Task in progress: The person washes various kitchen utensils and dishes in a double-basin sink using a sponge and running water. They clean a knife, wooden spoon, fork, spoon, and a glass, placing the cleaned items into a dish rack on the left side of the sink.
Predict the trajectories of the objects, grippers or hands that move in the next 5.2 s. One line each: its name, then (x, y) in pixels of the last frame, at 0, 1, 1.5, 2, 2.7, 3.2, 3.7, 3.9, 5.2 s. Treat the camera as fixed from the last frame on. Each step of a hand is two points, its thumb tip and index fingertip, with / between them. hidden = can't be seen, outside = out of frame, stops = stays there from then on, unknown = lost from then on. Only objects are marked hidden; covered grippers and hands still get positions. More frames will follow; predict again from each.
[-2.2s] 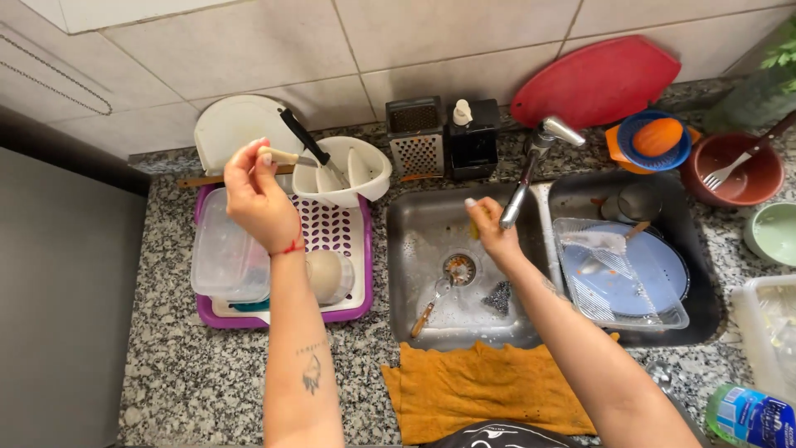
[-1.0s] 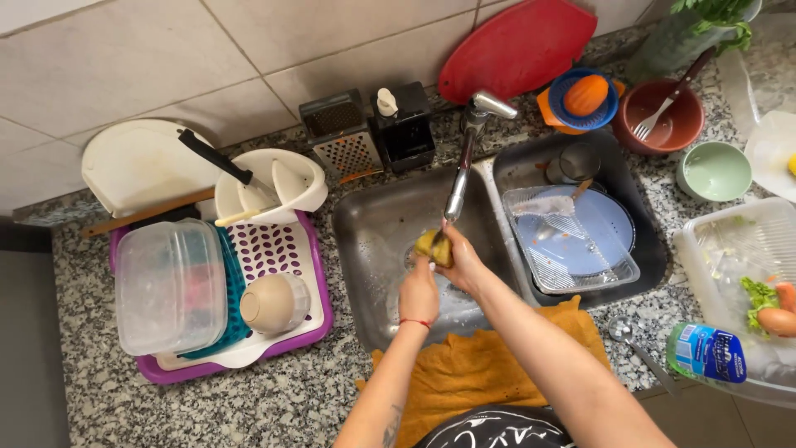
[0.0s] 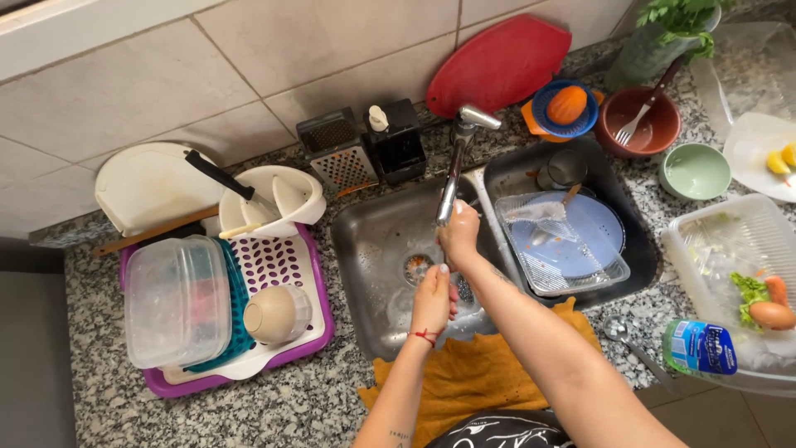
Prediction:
wooden-handled knife: (445, 258) (448, 247) (430, 233) (366, 215) (255, 182) stops
yellow sponge: (451, 249) (469, 290) (480, 235) (444, 233) (428, 240) hidden hidden hidden (433, 217)
all-metal spoon: (634, 348) (634, 348) (634, 348) (634, 348) (634, 348) (634, 348) (634, 348) (634, 348) (425, 246)
left hand: (444, 268)/(455, 274) (439, 211)/(444, 209) (402, 237)/(384, 223) (372, 222)/(362, 214) (275, 216)/(263, 211) (451, 284)/(456, 279) (474, 260)/(473, 257) (472, 280)/(472, 277) (420, 258)/(419, 266)
right hand: (448, 205)/(443, 220) (455, 266)/(452, 270) (455, 235)/(455, 222) (425, 244)/(424, 226) (414, 206)/(421, 230) (442, 246)/(444, 249) (507, 276)/(506, 268) (585, 300)/(581, 292) (415, 198)/(424, 227)

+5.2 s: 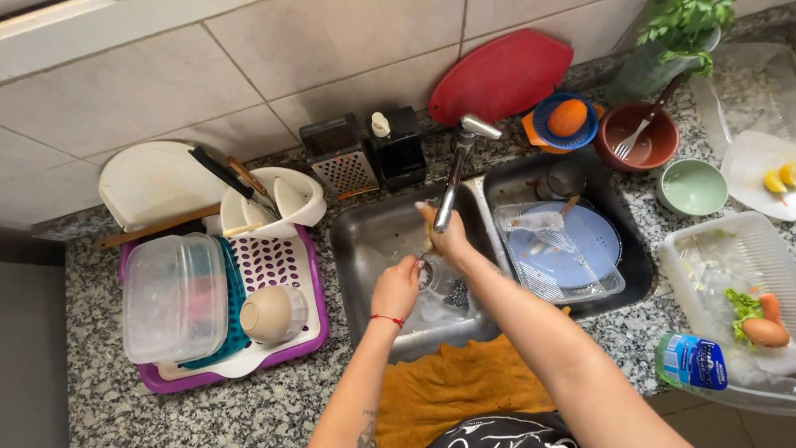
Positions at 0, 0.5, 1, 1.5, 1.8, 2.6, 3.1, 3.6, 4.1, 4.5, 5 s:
yellow sponge: (432, 225) (433, 244) (428, 241) (450, 229) (439, 229) (435, 326) stops
all-metal spoon: (423, 253) (422, 260) (420, 251) (432, 259) (428, 265) (413, 255) (419, 261) (426, 268) (430, 267) (437, 274) (439, 276)
steel wool scourer: (456, 295) (456, 295) (456, 295) hidden hidden (469, 289) (426, 251) (426, 242) (442, 239) (443, 252) (445, 258)
left hand: (418, 265)/(416, 273) (417, 274)/(419, 265) (420, 276)/(426, 278) (428, 275)/(440, 284) (424, 277)/(438, 287) (406, 278)/(411, 277) (425, 270)/(430, 271) (420, 280)/(426, 281) (426, 281)/(431, 281) (434, 287)/(437, 289) (434, 292)/(439, 296)
right hand: (415, 205)/(423, 235) (437, 211)/(419, 217) (437, 200)/(423, 214) (430, 217)/(431, 228) (417, 224)/(425, 234) (463, 299)/(464, 289) (418, 249)/(410, 244) (415, 235)/(405, 232) (436, 241)/(452, 211) (442, 241)/(443, 236) (450, 245)/(449, 247)

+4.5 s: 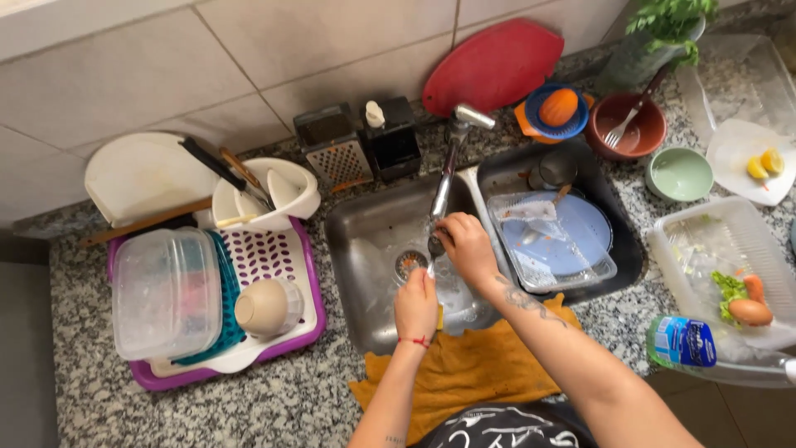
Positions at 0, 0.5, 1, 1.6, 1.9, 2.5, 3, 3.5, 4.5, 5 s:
all-metal spoon: (432, 265) (433, 267) (427, 270) (415, 252) (431, 255) (435, 235) (419, 242) (403, 255) (423, 269) (434, 261)
steel wool scourer: (438, 241) (440, 247) (436, 251) (442, 282) (442, 282) (442, 282) (442, 282) (446, 255) (426, 264) (418, 248)
left hand: (429, 277)/(432, 280) (429, 282)/(434, 286) (409, 268)/(432, 283) (404, 270)/(411, 277) (423, 274)/(431, 282) (434, 232)/(434, 223) (421, 256)/(424, 247) (400, 267)/(398, 250) (432, 268)/(433, 255) (432, 265)/(436, 266)
right hand: (436, 233)/(437, 227) (444, 236)/(443, 238) (442, 254)/(436, 253) (434, 240)/(438, 239) (431, 216)/(428, 230) (439, 221)/(437, 243) (435, 226)/(425, 233) (443, 268)/(449, 250) (425, 253)/(419, 232) (422, 221)/(432, 241)

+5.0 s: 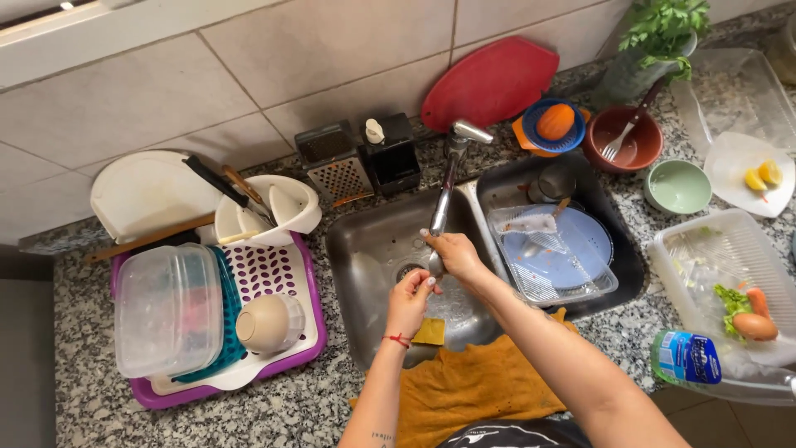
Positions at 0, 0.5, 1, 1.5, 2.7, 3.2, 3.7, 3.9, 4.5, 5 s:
yellow sponge: (429, 331) (429, 331) (429, 331) (429, 331) (426, 255) (431, 259) (522, 262) (516, 281) (546, 233) (537, 239)
all-metal spoon: (434, 274) (431, 254) (418, 233) (405, 224) (261, 195) stops
clear plastic tray: (551, 255) (551, 255) (551, 255) (551, 255) (551, 255) (551, 255) (556, 251) (561, 267) (410, 311) (401, 299)
wooden-handled spoon: (556, 215) (556, 215) (556, 215) (556, 215) (556, 215) (556, 215) (556, 215) (556, 215) (561, 218) (537, 226)
left hand: (432, 279)/(435, 279) (434, 259)/(435, 257) (423, 241)/(414, 233) (404, 227)/(398, 232) (333, 282)/(326, 270) (410, 349)/(412, 339) (464, 376)/(468, 364) (475, 321)/(460, 297) (391, 300)/(349, 273) (468, 253)/(482, 263)
right hand: (421, 234)/(432, 255) (438, 236)/(434, 234) (422, 237)/(419, 254) (433, 254)/(435, 261) (430, 249)/(427, 245) (424, 257)/(427, 258) (540, 276)/(532, 263) (523, 288)/(521, 275) (535, 239)/(539, 223) (536, 246)/(523, 236)

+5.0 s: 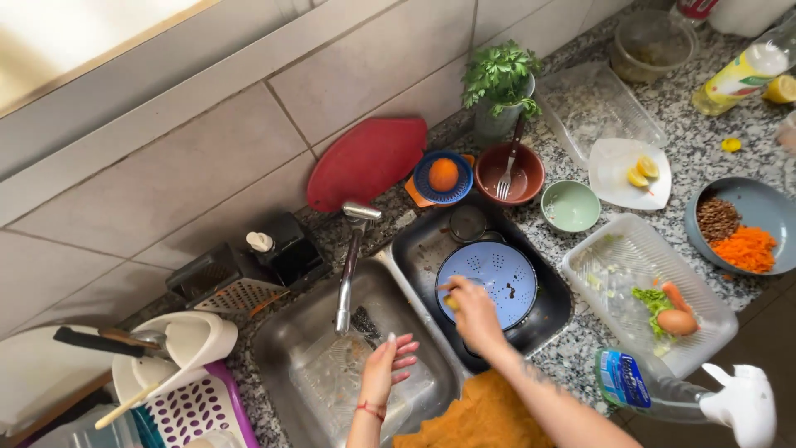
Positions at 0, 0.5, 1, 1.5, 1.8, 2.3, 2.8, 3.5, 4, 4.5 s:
yellow sponge: (453, 301) (390, 401) (349, 353) (354, 330) (351, 350) (343, 343) (359, 330) (353, 376) (370, 312) (278, 261)
wooden-handled spoon: (450, 287) (326, 361) (354, 370) (328, 379) (344, 386) (339, 375) (352, 363) (338, 329) (293, 335) (261, 241)
left hand: (391, 335)/(412, 336) (336, 365)/(348, 364) (365, 388)/(365, 385) (325, 401)/(336, 395) (348, 399)/(347, 383) (337, 398)/(336, 382) (354, 380)/(356, 370) (331, 317)/(340, 299) (312, 329)/(309, 340) (259, 255)/(258, 223)
right hand: (458, 304)/(443, 296) (407, 393)/(385, 387) (365, 294)/(347, 323) (350, 292)/(352, 295) (360, 302)/(345, 327) (352, 298)/(335, 319) (359, 294)/(355, 304) (358, 367)/(338, 354) (383, 299)/(381, 292) (287, 242)/(292, 237)

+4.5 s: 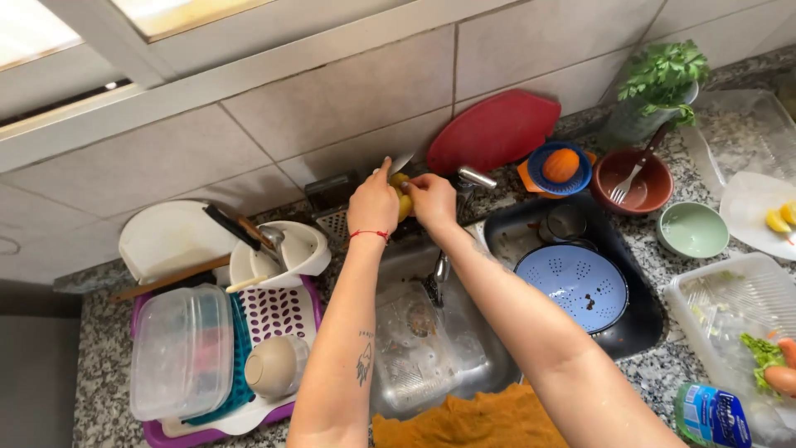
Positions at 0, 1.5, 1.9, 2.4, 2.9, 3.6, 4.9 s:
yellow sponge: (400, 197) hidden (458, 302) (593, 214) (663, 177) (435, 291) (445, 300)
wooden-handled spoon: (388, 175) (420, 271) (425, 293) (444, 294) (441, 302) (394, 309) (375, 345)
fork with dark red handle: (639, 167) (639, 167) (639, 167) (639, 167) (709, 165) (408, 301) (395, 335)
left hand: (383, 187)/(387, 160) (423, 256)/(442, 251) (431, 277)/(440, 262) (443, 267)/(458, 284) (455, 279)/(449, 281) (410, 312)/(408, 311) (389, 352)/(392, 337)
right hand: (404, 184)/(408, 183) (447, 294)/(447, 257) (466, 307)/(449, 287) (598, 219)/(604, 201) (666, 179)/(680, 160) (442, 302)/(426, 294) (448, 298)/(441, 293)

